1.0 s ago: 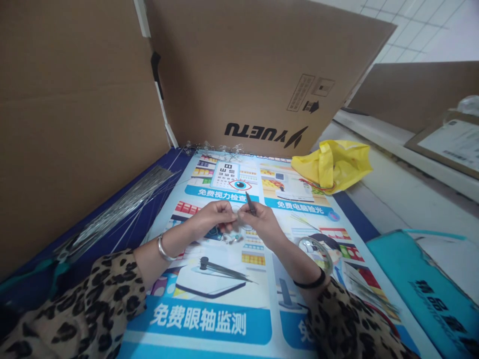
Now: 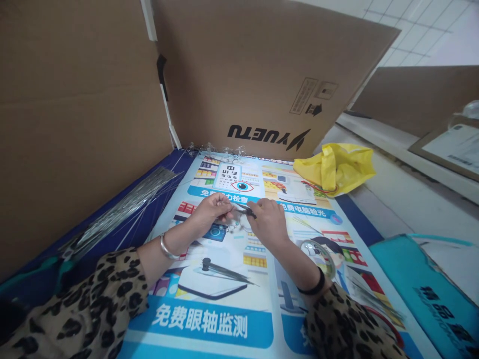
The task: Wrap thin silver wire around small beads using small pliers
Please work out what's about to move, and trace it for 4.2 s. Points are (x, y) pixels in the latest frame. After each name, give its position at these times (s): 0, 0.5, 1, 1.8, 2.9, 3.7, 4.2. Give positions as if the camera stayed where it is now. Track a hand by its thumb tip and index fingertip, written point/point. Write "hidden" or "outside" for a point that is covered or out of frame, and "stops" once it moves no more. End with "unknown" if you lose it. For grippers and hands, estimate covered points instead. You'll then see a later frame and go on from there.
right hand: (251, 214)/(249, 206) (252, 215)/(253, 214) (251, 216)/(252, 215) (249, 217)/(251, 216) (249, 218)/(252, 218) (247, 218)/(251, 219) (246, 220)/(249, 222)

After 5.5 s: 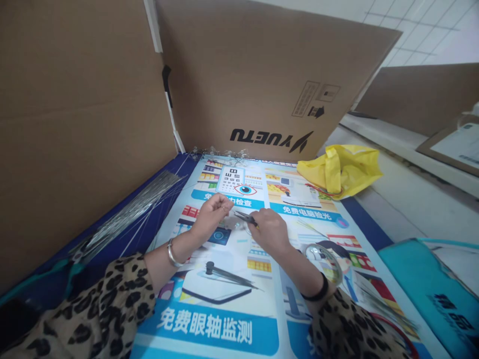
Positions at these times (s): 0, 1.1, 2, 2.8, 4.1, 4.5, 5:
small dark pliers: (247, 218) (246, 217) (228, 261) (237, 244) (248, 211) (238, 219) (237, 218)
silver wire piece with small beads: (235, 221) (235, 221) (228, 212) (231, 215) (242, 218) hidden hidden
left hand: (232, 202)/(228, 208) (234, 205)/(231, 210) (226, 196)/(225, 205) (229, 206)/(229, 212) (236, 221)/(241, 223) (232, 222)/(234, 227) (233, 223)/(235, 228)
right hand: (251, 221)/(252, 221) (251, 222)/(253, 223) (229, 271)/(237, 261) (238, 252)/(238, 257) (245, 225)/(246, 227) (243, 228)/(241, 225) (241, 225)/(239, 224)

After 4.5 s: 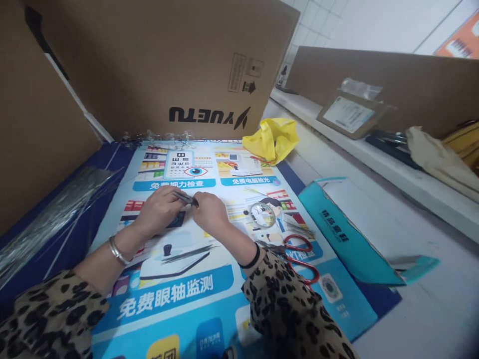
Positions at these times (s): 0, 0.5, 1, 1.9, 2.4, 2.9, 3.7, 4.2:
small dark pliers: (189, 199) (189, 199) (189, 196) (191, 198) (192, 197) (198, 195) (207, 183) (210, 183)
left hand: (183, 203)/(187, 207) (185, 204)/(188, 208) (182, 201)/(186, 204) (184, 203)/(188, 207) (180, 200)/(185, 202) (180, 199)/(188, 199) (189, 196)/(189, 198) (190, 196)/(189, 198)

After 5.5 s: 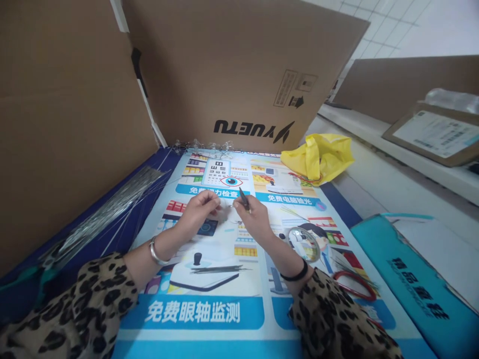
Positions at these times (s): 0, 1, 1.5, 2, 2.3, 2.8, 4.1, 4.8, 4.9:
small dark pliers: (244, 199) (229, 209) (228, 211) (228, 211) (228, 212) (228, 212) (231, 211) stops
silver wire piece with small beads: (225, 207) (219, 214) (219, 216) (218, 215) (219, 216) (219, 216) stops
left hand: (220, 201)/(218, 204) (211, 195)/(208, 198) (213, 196)/(210, 200) (213, 196)/(210, 200) (213, 197)/(210, 200) (213, 197)/(209, 201) (218, 196)/(212, 199) (220, 202)/(218, 205) (217, 199)/(213, 202)
right hand: (236, 204)/(236, 204) (240, 206)/(235, 205) (239, 206)/(235, 206) (238, 207)/(235, 206) (237, 207)/(235, 207) (237, 207)/(235, 207) (241, 214)/(235, 210) (238, 216)/(238, 219) (238, 215)/(237, 215)

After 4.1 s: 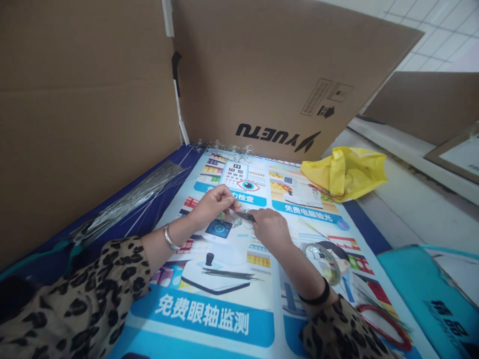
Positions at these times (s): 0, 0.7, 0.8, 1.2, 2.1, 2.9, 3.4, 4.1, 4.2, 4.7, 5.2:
silver wire piece with small beads: (236, 214) (238, 217) (236, 215) (235, 219) (233, 221) (234, 221) (236, 216) (239, 224) (238, 222) (238, 211) (237, 215)
left hand: (238, 199)/(231, 201) (239, 205)/(237, 207) (236, 201)/(232, 204) (234, 200)/(229, 203) (237, 205)/(234, 207) (236, 205)/(234, 207) (237, 199)/(233, 203) (239, 212)/(244, 217) (240, 213)/(245, 218) (234, 196)/(234, 199) (238, 202)/(239, 206)
right hand: (256, 219)/(250, 215) (253, 221)/(252, 224) (253, 220)/(251, 220) (252, 215)/(249, 207) (252, 214)/(249, 212) (252, 215)/(250, 213) (253, 218)/(251, 215) (250, 223)/(252, 223) (251, 222)/(252, 223) (255, 213)/(255, 211) (254, 215)/(254, 216)

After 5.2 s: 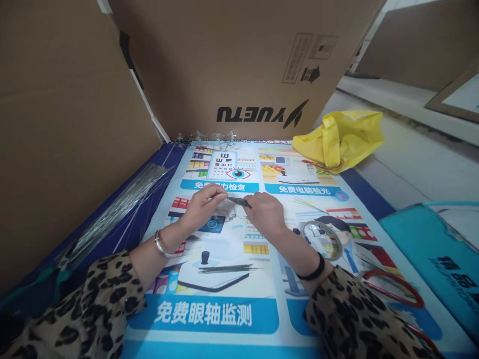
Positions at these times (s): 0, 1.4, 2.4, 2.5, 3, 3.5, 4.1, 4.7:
small dark pliers: (240, 201) (244, 196) (245, 196) (247, 195) (247, 195) (243, 196) (242, 198) (241, 200)
left hand: (225, 194)/(227, 197) (226, 200)/(227, 201) (226, 202)/(231, 203) (225, 202)/(232, 199) (217, 202)/(221, 198) (220, 201)/(223, 204) (219, 203)/(222, 205) (229, 202)/(230, 202)

